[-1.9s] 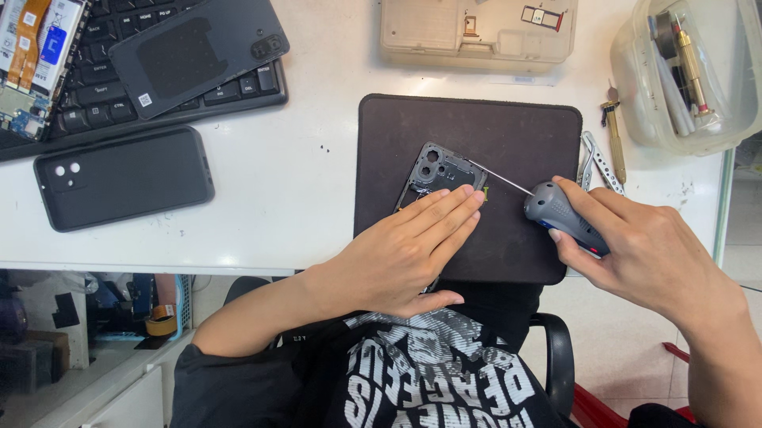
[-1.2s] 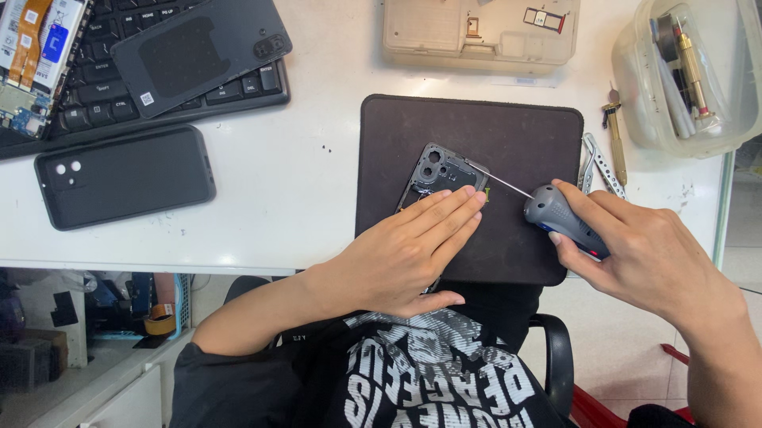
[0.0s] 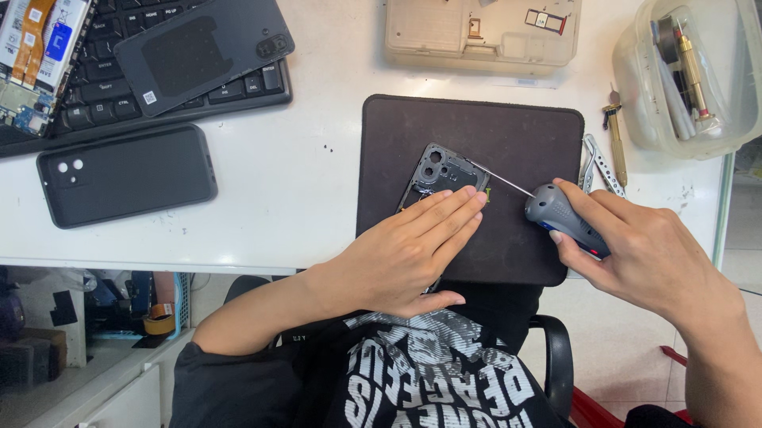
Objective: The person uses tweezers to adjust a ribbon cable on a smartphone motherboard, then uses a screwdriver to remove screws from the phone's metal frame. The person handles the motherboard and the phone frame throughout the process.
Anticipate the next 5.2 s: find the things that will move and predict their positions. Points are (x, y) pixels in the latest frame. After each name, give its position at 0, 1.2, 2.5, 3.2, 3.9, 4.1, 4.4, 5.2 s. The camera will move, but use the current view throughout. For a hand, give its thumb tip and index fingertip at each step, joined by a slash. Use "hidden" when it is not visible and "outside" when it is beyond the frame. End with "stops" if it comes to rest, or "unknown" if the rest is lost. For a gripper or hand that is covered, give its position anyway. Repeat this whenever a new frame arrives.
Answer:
gray electric screwdriver: (563, 218) (558, 211) (558, 209) (542, 261) (560, 248) (561, 238) (562, 231) (558, 231)
dark gray phone frame: (430, 202) hidden (430, 200) (433, 219) stops
right hand: (554, 238)/(560, 183) (549, 235)/(558, 178) (547, 231)/(556, 178) (539, 282)/(532, 225) (559, 268)/(549, 223) (560, 257)/(550, 215) (560, 249)/(551, 208) (558, 248)/(548, 207)

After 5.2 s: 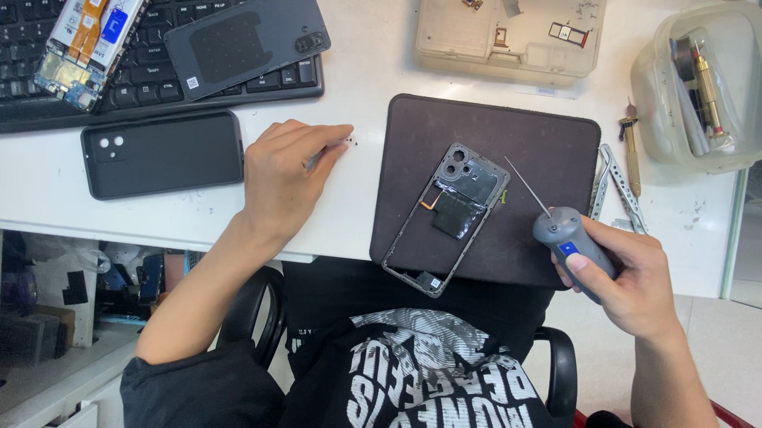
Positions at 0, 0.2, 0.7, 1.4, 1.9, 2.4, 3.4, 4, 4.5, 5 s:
gray electric screwdriver: (569, 241) (568, 241) (582, 231) (576, 224) (573, 221) (571, 218) (562, 215) (551, 208) stops
left hand: (342, 145)/(346, 131) (337, 140)/(342, 118) (460, 292)/(466, 210) (462, 293)/(470, 210) stops
right hand: (568, 258)/(560, 218) (565, 257)/(561, 214) (578, 252)/(580, 195) (571, 248)/(572, 191) (568, 245)/(570, 188) (561, 241)/(569, 188) (558, 238)/(562, 183) (547, 230)/(551, 174) (541, 230)/(545, 176) (541, 230)/(545, 175)

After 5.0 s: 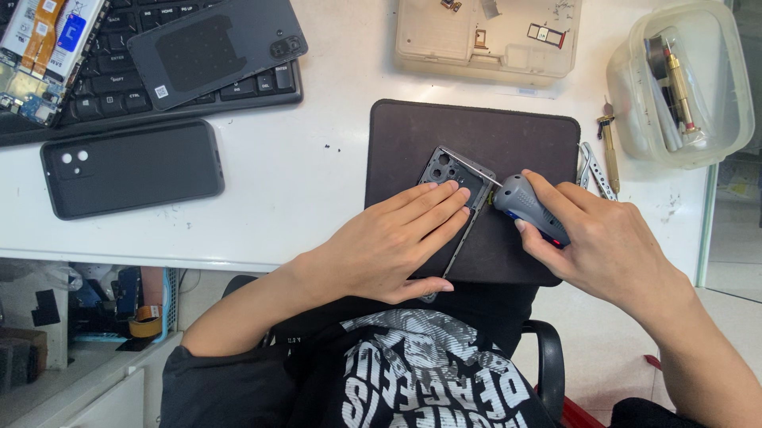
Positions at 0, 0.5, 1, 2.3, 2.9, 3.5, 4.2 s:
gray electric screwdriver: (529, 206) (548, 224) (523, 274) (555, 254) (565, 250) (579, 267) (601, 279)
dark gray phone frame: (442, 213) (445, 214) (442, 217) (442, 217) (458, 226) (458, 227) (465, 223)
left hand: (451, 290)/(459, 211) (449, 245)/(451, 200) (451, 228)/(463, 226) (343, 174)/(345, 142) (429, 269)/(456, 205) (418, 262)/(471, 214) (461, 270)/(483, 212)
right hand: (525, 227)/(527, 173) (540, 245)/(544, 190) (519, 297)/(504, 247) (557, 270)/(541, 234) (555, 265)/(567, 214) (573, 287)/(583, 232) (594, 295)/(604, 244)

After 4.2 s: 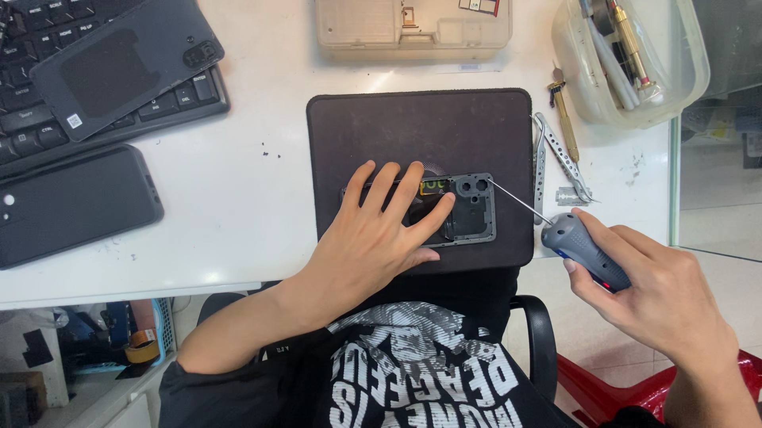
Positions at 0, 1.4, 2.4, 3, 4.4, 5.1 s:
gray electric screwdriver: (579, 247) (562, 250) (561, 239) (538, 237) (547, 221) (545, 219)
right hand: (573, 264)/(578, 212) (552, 264)/(567, 214) (554, 256)/(563, 203) (530, 255)/(535, 195) (547, 246)/(538, 183) (544, 242)/(538, 182)

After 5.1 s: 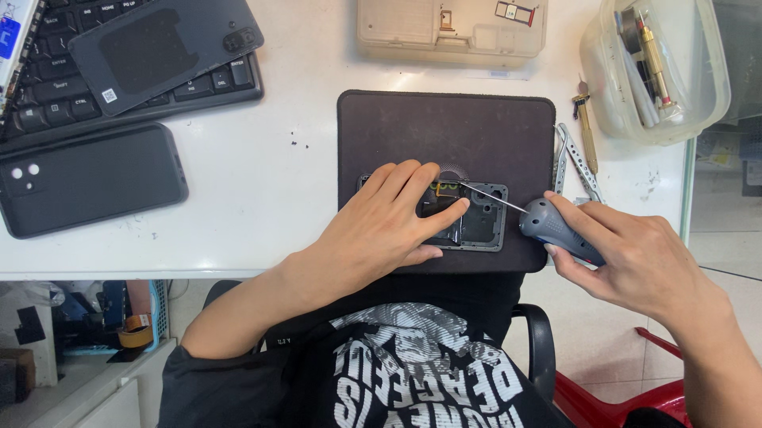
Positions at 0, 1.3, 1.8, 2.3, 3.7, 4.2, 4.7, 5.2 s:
gray electric screwdriver: (555, 229) (554, 225) (549, 223) (543, 220) stops
right hand: (552, 252)/(550, 193) (548, 250)/(543, 189) (545, 247)/(541, 189) (542, 246)/(536, 188) stops

